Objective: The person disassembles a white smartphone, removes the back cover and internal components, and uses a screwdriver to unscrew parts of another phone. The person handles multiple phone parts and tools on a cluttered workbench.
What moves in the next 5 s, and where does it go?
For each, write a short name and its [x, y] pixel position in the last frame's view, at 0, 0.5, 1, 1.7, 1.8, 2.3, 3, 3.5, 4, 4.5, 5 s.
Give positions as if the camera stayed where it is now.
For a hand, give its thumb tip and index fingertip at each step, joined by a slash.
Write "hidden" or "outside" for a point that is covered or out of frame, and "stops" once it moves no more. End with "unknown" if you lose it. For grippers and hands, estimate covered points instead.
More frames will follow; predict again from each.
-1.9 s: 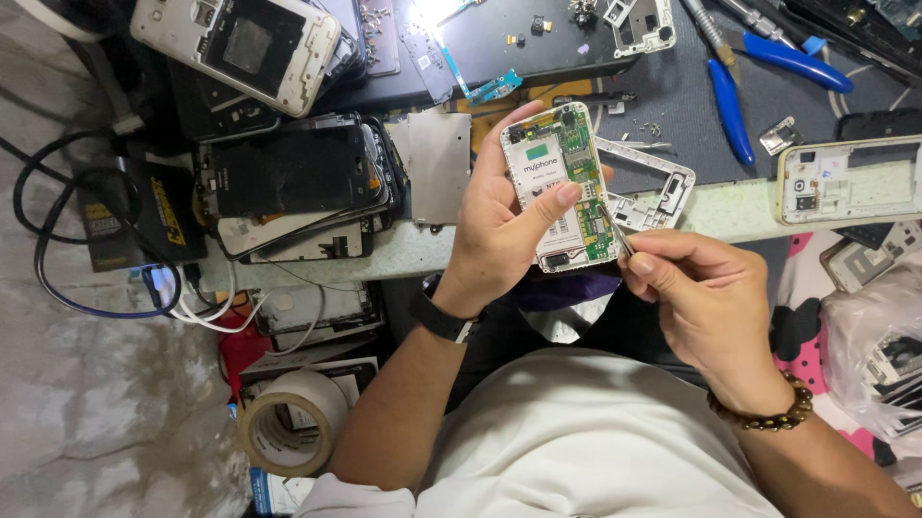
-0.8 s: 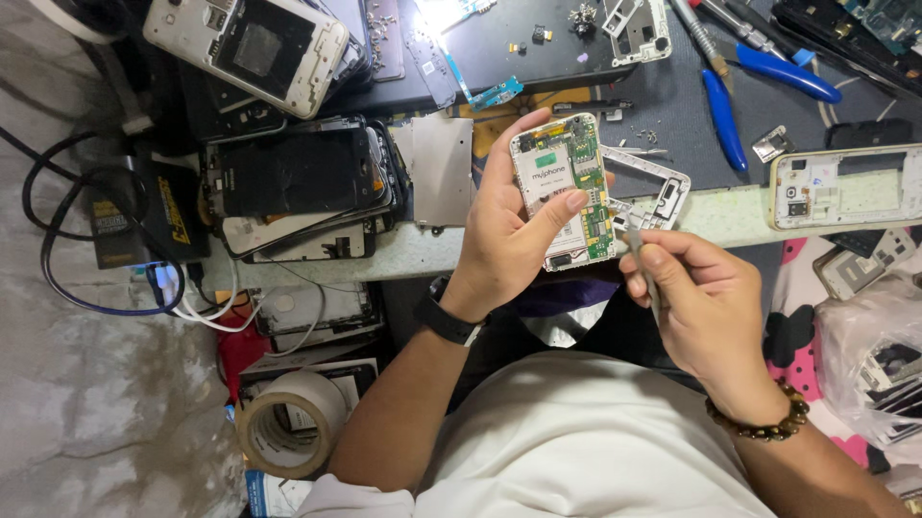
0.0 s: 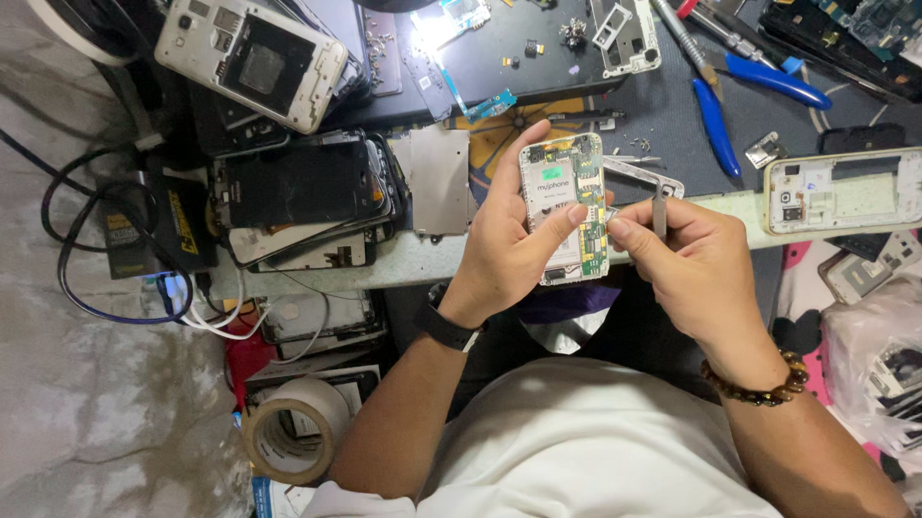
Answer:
white myphone smartphone with green circuit board: [565, 209] [573, 210] [583, 220] [586, 226] [584, 226] [583, 228] [584, 226] [590, 226] stops
curved metal tweezers: [660, 219] [677, 194] [681, 187] [655, 185] [655, 185] [659, 190] [661, 206] [701, 184] [668, 216] [656, 222] [660, 233]
left hand: [579, 211]/[549, 124] [579, 213]/[563, 124] [586, 222]/[583, 137] [589, 228]/[594, 151] [587, 230]/[589, 151] [588, 229]/[584, 144] [584, 228]/[578, 143] [587, 227]/[588, 142] [588, 227]/[588, 144] [590, 229]/[592, 144] [594, 230]/[598, 146]
right hand: [620, 226]/[615, 229] [672, 204]/[664, 177] [678, 199]/[677, 167] [630, 188]/[637, 164] [636, 186]/[637, 165] [641, 193]/[653, 166] [654, 207]/[665, 193] [687, 193]/[708, 173] [656, 215]/[671, 206] [655, 216]/[659, 208] [665, 211]/[667, 203]

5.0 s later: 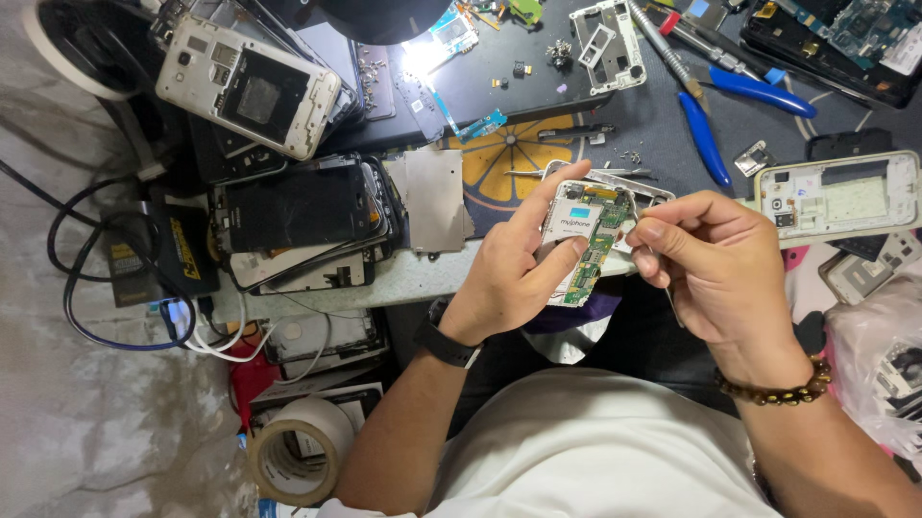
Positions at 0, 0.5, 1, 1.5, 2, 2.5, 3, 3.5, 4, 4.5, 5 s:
white myphone smartphone with green circuit board: [582, 242] [568, 236] [556, 221] [547, 212] [537, 202] [539, 200] [539, 204] [551, 213] [570, 233] [554, 217] [569, 218]
curved metal tweezers: [648, 245] [668, 207] [648, 236] [666, 257] [645, 268] [623, 263] [635, 243] [645, 238] [633, 220] [697, 207] [640, 250]
left hand: [582, 245]/[582, 163] [572, 230]/[563, 154] [561, 216]/[538, 137] [553, 216]/[519, 136] [543, 204]/[511, 140] [546, 205]/[520, 150] [550, 207]/[521, 149] [559, 220]/[549, 157] [567, 247]/[565, 169] [557, 225]/[532, 136] [559, 254]/[516, 170]
right hand: [652, 223]/[654, 215] [663, 206]/[667, 190] [633, 238]/[639, 216] [641, 247]/[662, 237] [635, 262]/[649, 259] [623, 277]/[629, 268] [639, 257]/[646, 250] [637, 245]/[648, 245] [621, 225]/[631, 217] [678, 208]/[707, 197] [587, 283]/[621, 218]

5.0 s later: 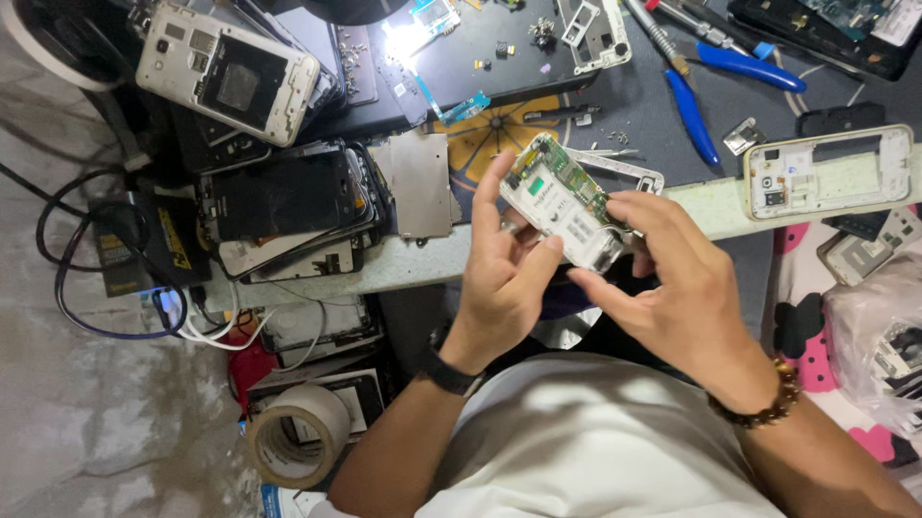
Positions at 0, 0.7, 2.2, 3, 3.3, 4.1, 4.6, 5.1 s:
white myphone smartphone with green circuit board: [562, 206] [601, 229] [606, 182] [593, 194] [596, 196] [601, 207] [611, 212] [619, 226]
curved metal tweezers: [634, 237] [665, 255] [689, 201] [654, 207] [658, 210] [697, 195] [693, 223] [675, 242]
white plastic inner phone frame: [612, 183] [612, 183] [612, 183] [591, 194] [594, 195] [605, 194] [618, 199] [628, 214]
left hand: [552, 243]/[508, 158] [548, 231]/[555, 191] [539, 181]/[534, 166] [533, 185]/[530, 174] [537, 184]/[529, 174] [556, 189]/[554, 171] [569, 214]/[571, 199] [577, 232]/[590, 211]
right hand: [581, 272]/[614, 205] [623, 277]/[648, 215] [625, 218]/[656, 162] [611, 249]/[636, 172] [612, 248]/[638, 174] [650, 206]/[650, 176] [645, 218]/[642, 193] [633, 241]/[643, 198]

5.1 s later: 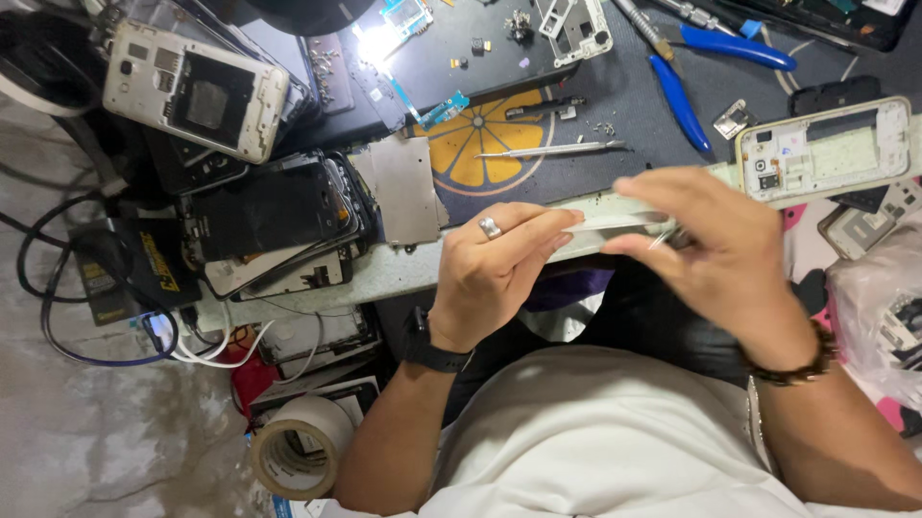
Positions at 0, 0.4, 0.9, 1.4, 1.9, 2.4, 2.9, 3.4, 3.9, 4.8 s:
white myphone smartphone with green circuit board: [605, 226] [588, 245] [589, 249] [576, 242] [531, 232] [534, 233] [599, 243] [642, 265] [862, 155] [806, 142]
curved metal tweezers: [666, 239] [674, 268] [708, 228] [700, 224] [664, 117] [632, 93] [650, 144] stops
white plastic inner phone frame: [605, 222] [589, 242] [592, 246] [579, 239] [534, 229] [537, 230] [600, 239] [643, 262] [863, 152] [807, 139]
left hand: [562, 234]/[574, 213] [535, 269]/[552, 231] [543, 258]/[562, 239] [540, 218]/[548, 201] [484, 211]/[496, 201] [491, 213]/[500, 201] [563, 229]/[568, 217] [630, 238]/[630, 233] [677, 260]/[676, 228] [749, 206]/[761, 148]
right hand: [622, 240]/[629, 196] [662, 246]/[647, 224] [650, 240]/[644, 192] [642, 215]/[634, 199] [666, 136]/[663, 94] [643, 122]/[641, 94] [641, 231]/[638, 216] [682, 245]/[674, 239] [908, 131]/[908, 122] [833, 147]/[875, 122]

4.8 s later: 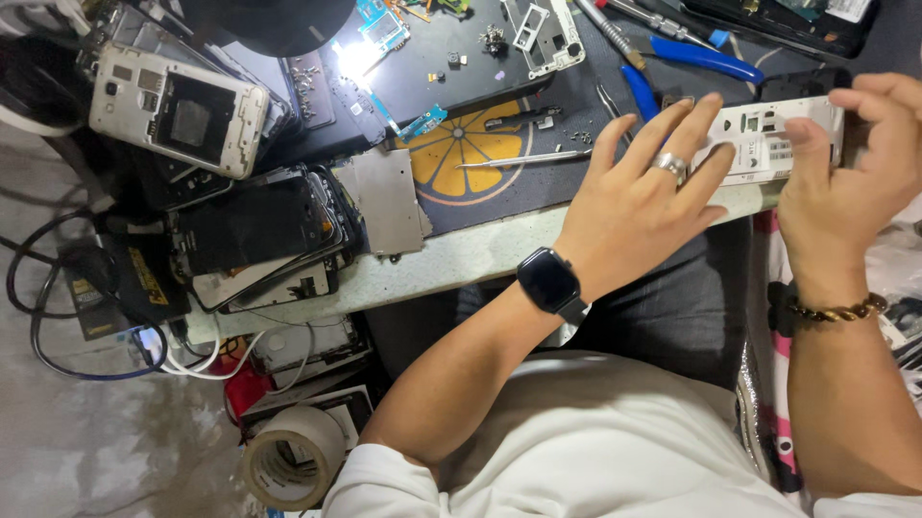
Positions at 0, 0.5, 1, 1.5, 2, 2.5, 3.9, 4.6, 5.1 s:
white myphone smartphone with green circuit board: [764, 142] [737, 150] stops
white plastic inner phone frame: [764, 140] [726, 156] stops
silver phone with black battery bay: [179, 111] [179, 111] [179, 111] [179, 111] [179, 111] [180, 137] [488, 228] [482, 219] [489, 223]
left hand: [710, 206]/[716, 150] [622, 309]/[569, 193] [568, 344]/[585, 312] [542, 412]/[544, 360] [366, 376]/[333, 272] [328, 359]/[353, 343] [260, 353]/[236, 391] [351, 245]/[297, 230] [478, 283]/[443, 220]
right hand: [790, 146]/[829, 121] [577, 386]/[587, 241] [528, 272]/[594, 268] [495, 346]/[482, 280] [377, 372]/[282, 291] [212, 189]/[157, 122] [518, 279]/[504, 236] [519, 266]/[512, 224] [639, 84]/[635, 79]

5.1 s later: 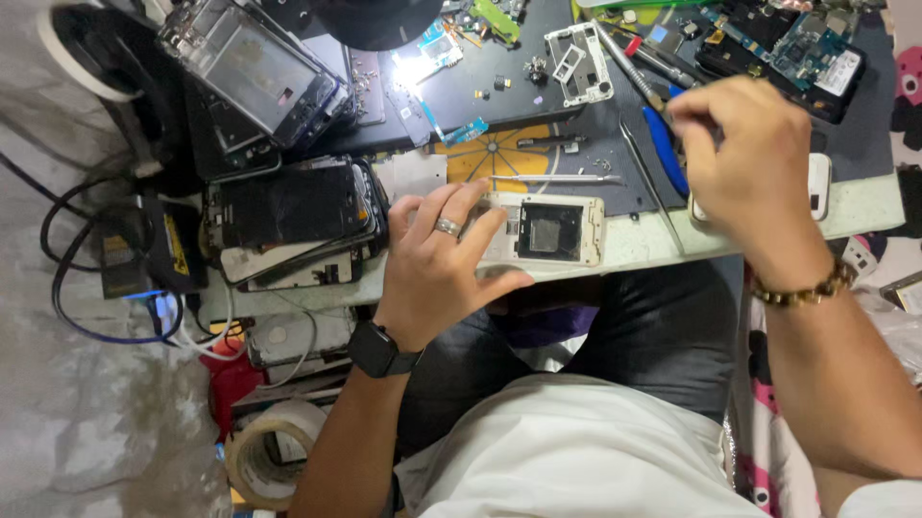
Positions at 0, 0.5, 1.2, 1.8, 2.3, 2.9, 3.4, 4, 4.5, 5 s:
red-capped precision screwdriver: [666, 69] [666, 69] [660, 58] [705, 51] [646, 126] [664, 160] [672, 185] [671, 194] [678, 208] [675, 211]
left hand: [521, 281]/[499, 218] [527, 266]/[505, 207] [529, 260]/[506, 200] [524, 259]/[487, 171] [529, 269]/[476, 160] [532, 264]/[478, 160] stops
right hand: [681, 122]/[678, 117] [585, 168]/[585, 155] [676, 71]/[682, 58] [708, 59]/[713, 53] [606, 148]/[636, 66] [644, 180]/[673, 105] [652, 202]/[674, 124] [648, 207]/[677, 139] [654, 221]/[685, 153] [648, 219]/[677, 157]

